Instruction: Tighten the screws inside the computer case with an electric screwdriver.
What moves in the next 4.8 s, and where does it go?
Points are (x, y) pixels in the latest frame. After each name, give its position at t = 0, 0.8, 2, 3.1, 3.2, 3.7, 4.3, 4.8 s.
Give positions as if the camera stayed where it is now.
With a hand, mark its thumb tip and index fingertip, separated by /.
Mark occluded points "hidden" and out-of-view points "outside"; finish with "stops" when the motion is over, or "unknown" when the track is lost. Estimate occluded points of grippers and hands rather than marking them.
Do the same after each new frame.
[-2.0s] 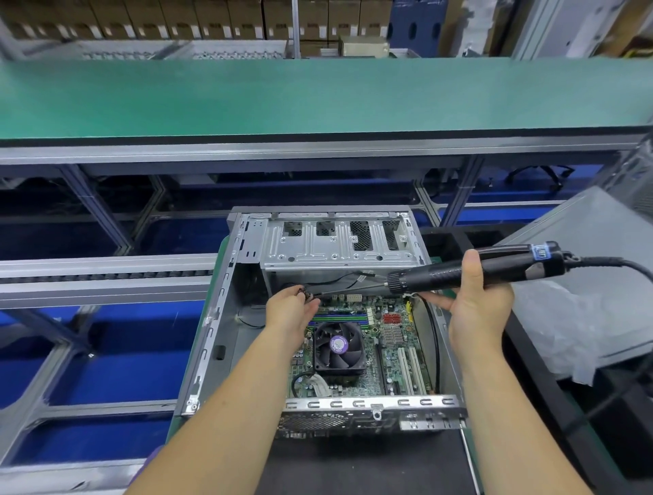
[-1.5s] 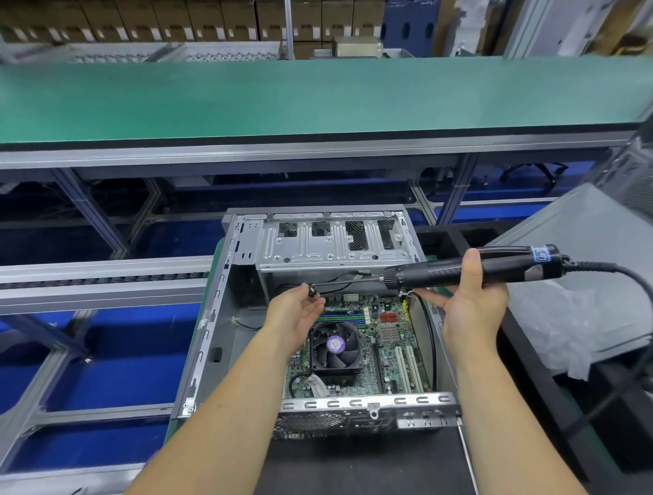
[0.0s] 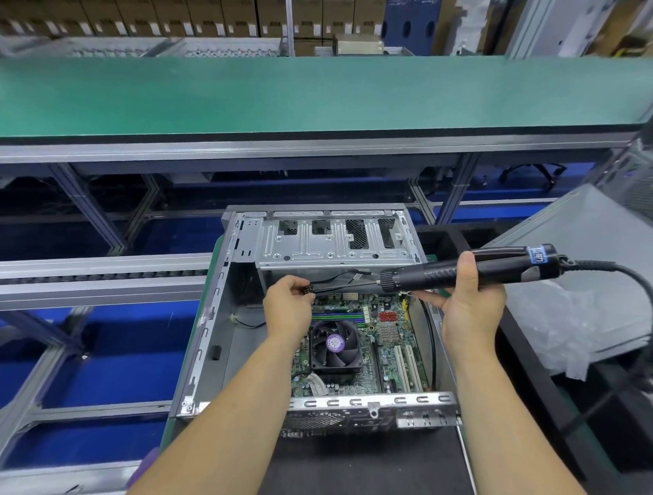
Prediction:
black corded electric screwdriver: (464, 270) (419, 262) (480, 240) (457, 209) (460, 211) (467, 210) (466, 208) (452, 211)
small metal screw: (307, 289) (335, 293) (383, 314) (357, 303) (359, 303) (363, 301) stops
left hand: (310, 296)/(309, 285) (345, 300)/(343, 290) (382, 301)/(386, 305) (354, 308)/(354, 299) (357, 306)/(356, 297) (360, 305)/(359, 296) (359, 304)/(358, 297) (360, 308)/(366, 300)
right hand: (462, 253)/(456, 256) (394, 257)/(402, 259) (454, 230)/(461, 236) (422, 204)/(428, 210) (425, 206)/(431, 211) (433, 206)/(440, 210) (432, 204)/(439, 206) (413, 215)/(425, 213)

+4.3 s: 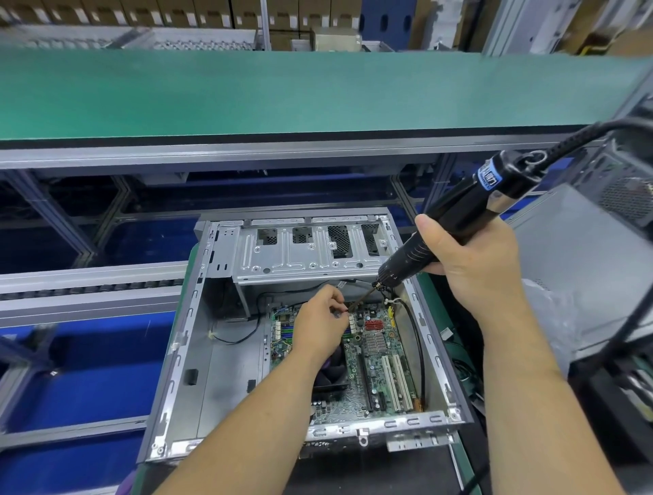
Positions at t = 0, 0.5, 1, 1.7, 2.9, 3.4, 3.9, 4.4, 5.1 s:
black corded electric screwdriver: (454, 223) (440, 225) (433, 231) (409, 255) (440, 220) (440, 219) (441, 218) (437, 217) (412, 234)
left hand: (344, 315)/(343, 308) (345, 319)/(351, 311) (353, 326)/(356, 311) (348, 321)/(356, 319) (360, 322)/(353, 311) (354, 314)/(353, 315) (355, 313)/(353, 312) (353, 313)/(353, 314) (355, 321)/(356, 318)
right hand: (419, 219)/(425, 219) (399, 230)/(411, 226) (394, 235)/(406, 231) (378, 257)/(396, 253) (400, 221)/(415, 217) (401, 220)/(414, 214) (403, 218)/(412, 213) (401, 218)/(410, 217) (373, 248)/(384, 238)

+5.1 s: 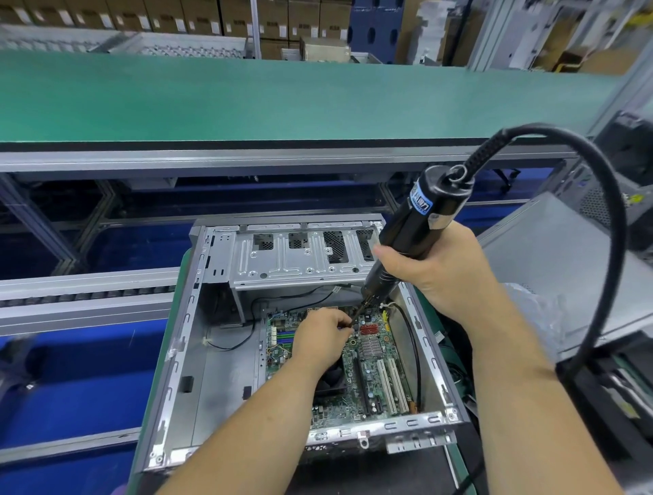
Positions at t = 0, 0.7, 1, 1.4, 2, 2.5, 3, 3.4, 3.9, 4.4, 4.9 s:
black corded electric screwdriver: (411, 239) (399, 255) (395, 260) (401, 262) (407, 260) stops
left hand: (351, 326)/(351, 323) (376, 334)/(372, 332) (384, 332)/(385, 324) (381, 333)/(384, 334) (379, 335)/(379, 324) (379, 337)/(378, 329) (364, 332)/(372, 334) (333, 321)/(334, 333) (338, 319)/(341, 329) stops
right hand: (373, 252)/(384, 243) (365, 266)/(390, 246) (363, 272)/(388, 252) (369, 272)/(392, 252) (376, 271)/(399, 255) (373, 271)/(396, 254) (377, 269)/(399, 254) (377, 271)/(397, 253) (373, 273)/(393, 254) (377, 271)/(399, 255) (378, 272)/(400, 254)

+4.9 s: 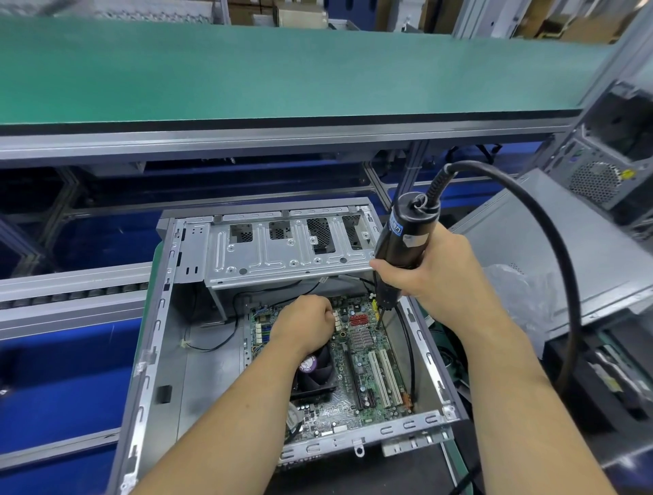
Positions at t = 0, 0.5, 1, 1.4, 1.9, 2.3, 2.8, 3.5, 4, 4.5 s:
black corded electric screwdriver: (402, 252) (401, 252) (405, 252) (408, 252) (413, 244) (424, 238) (424, 233) (428, 229) (433, 229) (434, 230)
left hand: (326, 309)/(329, 318) (326, 310)/(329, 318) (326, 310)/(329, 318) (326, 311)/(329, 320) (370, 334)/(365, 325) (369, 324)/(362, 323) (363, 324)/(366, 324) (353, 321)/(364, 321) (359, 315)/(366, 315) (363, 316)/(365, 318)
right hand: (369, 267)/(392, 247) (369, 264)/(391, 246) (373, 265)/(393, 242) (375, 264)/(394, 244) (377, 256)/(398, 236) (391, 248)/(408, 231) (389, 243)/(406, 227) (394, 239)/(411, 224) (398, 240)/(419, 227) (401, 240)/(419, 225)

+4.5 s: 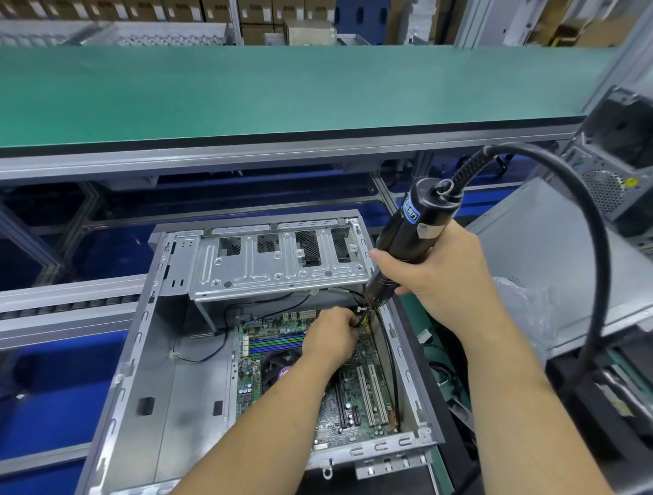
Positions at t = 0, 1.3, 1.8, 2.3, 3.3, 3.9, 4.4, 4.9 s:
black corded electric screwdriver: (406, 245) (399, 244) (398, 245) (398, 243) (373, 260) stops
left hand: (352, 329)/(355, 332) (350, 328)/(350, 334) (350, 330)/(348, 336) (350, 330)/(347, 337) (362, 340)/(360, 331) stops
right hand: (372, 254)/(393, 239) (361, 256)/(385, 241) (363, 256)/(382, 239) (361, 255)/(382, 237) (342, 275)/(357, 250) (342, 273)/(363, 255) stops

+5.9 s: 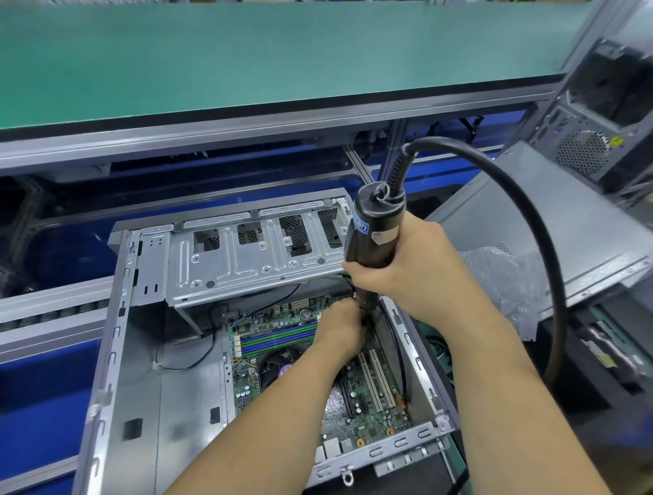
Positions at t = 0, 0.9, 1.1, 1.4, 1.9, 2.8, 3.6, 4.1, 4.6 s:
black corded electric screwdriver: (373, 248) (373, 257) (371, 265) (357, 278) (383, 229) (522, 255) (419, 333) (431, 350) hidden
left hand: (355, 325)/(357, 320) (279, 328)/(272, 343) (262, 341)/(256, 361) (262, 332)/(260, 343) (271, 320)/(266, 332) (284, 325)/(290, 312) (311, 329)/(312, 309) (284, 318)/(283, 306) (216, 349)/(216, 341)
right hand: (343, 270)/(360, 247) (337, 264)/(356, 240) (335, 270)/(351, 242) (323, 281)/(339, 252) (320, 229)/(352, 232) (474, 206)/(510, 203) (388, 308)/(410, 325) (419, 290)/(400, 303) (381, 315)/(375, 266)

